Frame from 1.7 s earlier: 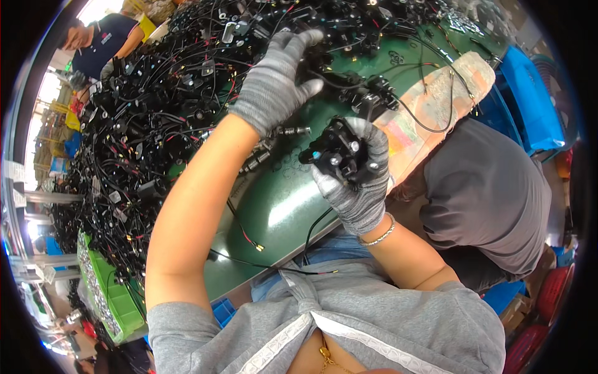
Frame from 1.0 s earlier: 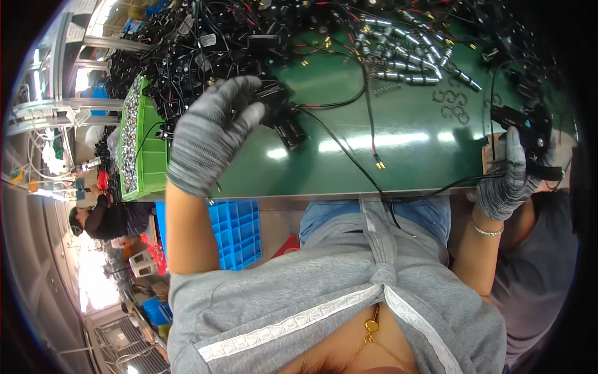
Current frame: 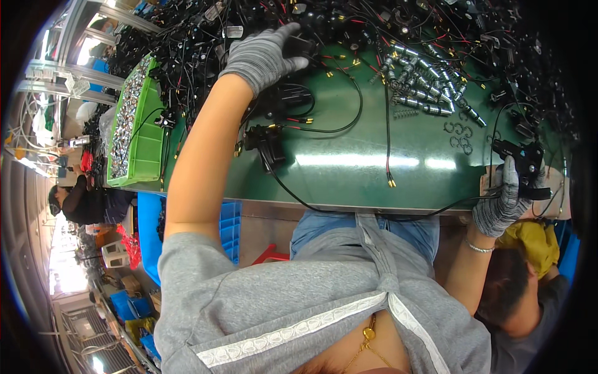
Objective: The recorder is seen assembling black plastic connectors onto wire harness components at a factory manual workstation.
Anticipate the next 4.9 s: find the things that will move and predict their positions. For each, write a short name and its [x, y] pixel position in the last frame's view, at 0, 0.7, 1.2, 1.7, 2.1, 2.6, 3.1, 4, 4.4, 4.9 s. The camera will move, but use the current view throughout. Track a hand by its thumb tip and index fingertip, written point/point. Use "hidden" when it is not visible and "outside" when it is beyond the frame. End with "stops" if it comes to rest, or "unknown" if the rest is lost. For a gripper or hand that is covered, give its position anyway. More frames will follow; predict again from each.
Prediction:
black brake lever housing with blue dot and cable: [523, 156] [523, 161] [522, 160] [522, 159] [522, 164] [519, 164] [517, 164] stops
black brake housing with wires: [299, 45] [286, 52] [318, 30] hidden hidden hidden hidden hidden hidden hidden
black brake housing with wires: hidden hidden hidden hidden hidden [353, 40] [337, 37] [350, 41] [346, 19] hidden
left hand: [293, 54]/[285, 28] [280, 57]/[273, 43] [308, 45]/[307, 11] [323, 28]/[313, 4] [338, 52]/[341, 7] [357, 52]/[333, 11] [331, 57]/[347, 14] [346, 58]/[359, 28] [344, 43]/[360, 21] unknown
right hand: [509, 163]/[533, 155] [511, 162]/[535, 157] [507, 164]/[530, 156] [504, 161]/[531, 152] [506, 162]/[535, 156] [503, 162]/[533, 154] [501, 160]/[530, 154] [504, 165]/[531, 157] [501, 168]/[529, 160] [496, 169]/[528, 158]

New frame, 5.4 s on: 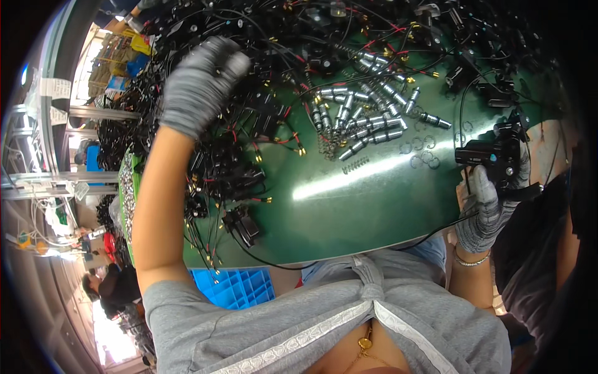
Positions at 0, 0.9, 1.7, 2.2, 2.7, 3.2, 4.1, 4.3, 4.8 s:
black brake lever housing with blue dot and cable: [497, 159] [495, 157] [495, 155] [495, 156] [488, 156] [501, 146] [510, 129] stops
black brake housing with wires: [266, 114] [153, 19] hidden hidden hidden hidden hidden hidden hidden
black brake housing with wires and tag: hidden hidden [250, 65] [220, 56] hidden hidden hidden hidden hidden
black brake housing with wires: hidden hidden hidden hidden hidden hidden [201, 176] [201, 176] [212, 154]
black curved brake lever blade: [525, 194] [521, 189] [521, 186] [521, 187] [511, 187] [526, 179] hidden hidden hidden
left hand: [248, 66]/[233, 43] [174, 26]/[161, 10] [257, 81]/[240, 58] [229, 52]/[222, 33] [151, 59]/[126, 67] [148, 92]/[134, 82] [206, 228]/[188, 213] [197, 230]/[173, 223] [211, 148]/[193, 132]
right hand: [475, 171]/[507, 138] [474, 170]/[508, 138] [474, 167]/[508, 135] [475, 168]/[508, 136] [467, 169]/[498, 136] [484, 167]/[504, 138] [498, 136]/[495, 129] [495, 135]/[491, 132] [494, 137]/[493, 139]

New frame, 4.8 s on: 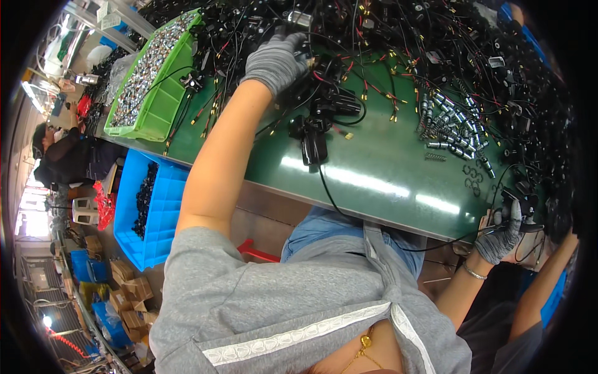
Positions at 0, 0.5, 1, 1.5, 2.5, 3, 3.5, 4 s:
black brake housing with wires: [299, 64] [285, 45] [292, 49] [287, 77] hidden hidden hidden hidden
black brake housing with wires: [244, 96] [244, 96] [244, 96] [244, 96] [273, 74] hidden hidden hidden
left hand: [308, 58]/[300, 34] [285, 58]/[287, 31] [290, 67]/[286, 36] [276, 49]/[279, 37] [271, 82]/[272, 52] outside [224, 3]/outside [257, 57]/[225, 34]
right hand: [515, 202]/[513, 204] [512, 206]/[510, 205] [510, 211]/[508, 205] [512, 212]/[511, 203] [511, 211]/[511, 198] [512, 220]/[512, 210] [510, 215]/[510, 207] [510, 204]/[506, 204]

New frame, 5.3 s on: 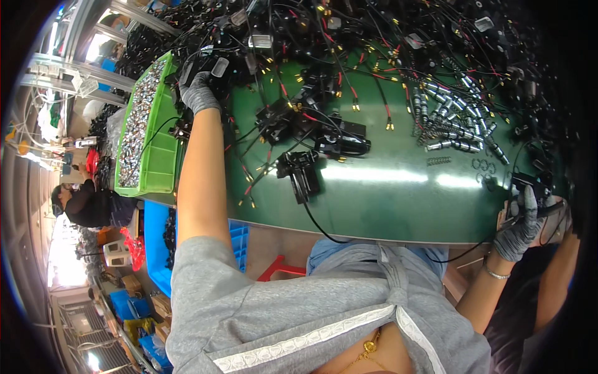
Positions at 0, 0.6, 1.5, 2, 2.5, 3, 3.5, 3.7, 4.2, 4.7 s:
black brake lever housing with blue dot and cable: [535, 187] [531, 183] [534, 184] [528, 185] [530, 190] [525, 194] [529, 190] [529, 189] [528, 188] [475, 208]
black brake housing with wires: hidden hidden hidden hidden hidden [524, 97] [510, 92] [512, 85] [535, 108] [426, 16]
black curved brake lever blade: hidden [544, 202] [547, 206] [542, 205] [542, 214] [537, 219] [538, 214] [538, 213] [538, 208] [491, 205]
left hand: [202, 74]/[192, 69] [208, 92]/[188, 80] [218, 45]/[223, 46] [177, 56]/[174, 39] [409, 56]/[438, 57] [388, 11]/[413, 6] [496, 79]/[500, 68] [503, 66]/[498, 59] [514, 64]/[510, 61] outside
right hand: [527, 197]/[526, 183] [520, 185]/[531, 177] [523, 188]/[535, 175] [522, 188]/[536, 172] [521, 196]/[538, 179] [516, 203]/[528, 180] [522, 199]/[534, 177] [522, 197]/[532, 176] [521, 189]/[532, 174] [481, 208]/[480, 171]

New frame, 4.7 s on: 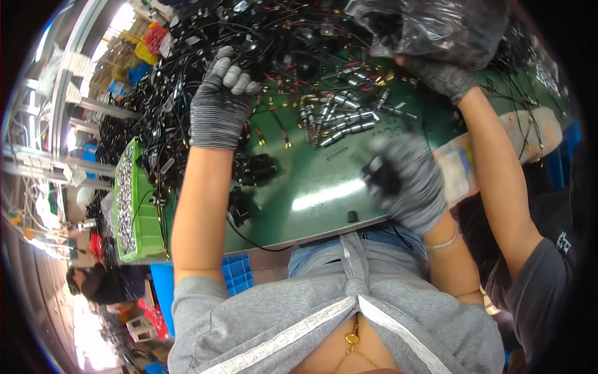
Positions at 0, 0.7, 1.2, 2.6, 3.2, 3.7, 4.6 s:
black brake lever housing with blue dot and cable: [381, 176] [315, 188] [360, 131] [338, 174] [328, 179] [326, 179] [326, 187]
black brake housing with wires: [238, 62] [147, 110] [101, 124] hidden hidden hidden hidden
black curved brake lever blade: [407, 165] [311, 200] [365, 145] hidden [357, 188] [417, 128] [368, 159]
left hand: [223, 62]/[231, 49] [129, 119]/[130, 132] [87, 148]/[86, 153] [351, 183]/[331, 150] [338, 184]/[321, 166] [330, 194]/[309, 171] [350, 203]/[325, 173]
right hand: [385, 172]/[373, 140] [329, 185]/[309, 170] [363, 149]/[348, 116] [347, 195]/[337, 147] [350, 187]/[330, 147] [406, 179]/[397, 158] [338, 183]/[342, 166]

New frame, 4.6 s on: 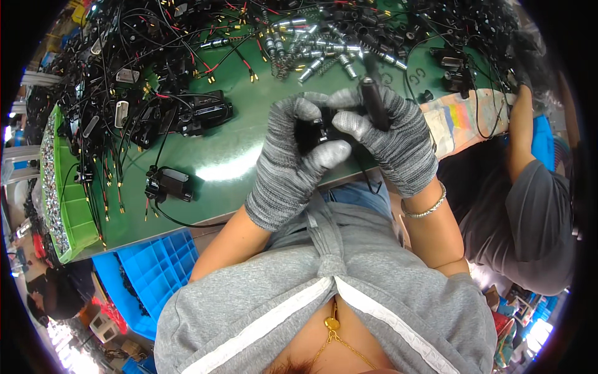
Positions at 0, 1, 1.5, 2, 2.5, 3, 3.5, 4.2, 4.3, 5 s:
black brake lever housing with blue dot and cable: [316, 131] [311, 139] [315, 145] [319, 148] [317, 156] [314, 155] [95, 70] hidden hidden hidden
black-handled pliers: hidden [382, 107] [376, 115] [353, 123] [347, 126] [347, 134] hidden hidden hidden hidden
black brake lever housing with cable: [454, 71] [454, 71] [454, 71] [454, 71] [454, 71] [454, 71] [454, 71] [450, 73] [450, 69] [343, 150]
left hand: [348, 152]/[313, 113] [350, 165]/[315, 114] [352, 168]/[320, 119] [354, 172]/[323, 122] [356, 183]/[323, 131] [350, 171]/[321, 131] [66, 66]/[82, 34] [284, 146]/[294, 93] [305, 158]/[315, 108] [377, 207]/[365, 115]
right hand: [334, 127]/[336, 106] [426, 89]/outside [504, 78]/outside [483, 72]/outside [512, 79]/outside [472, 136]/outside [488, 86]/[506, 69] [449, 87]/[463, 82] [449, 83]/[461, 76] [425, 142]/[437, 138]

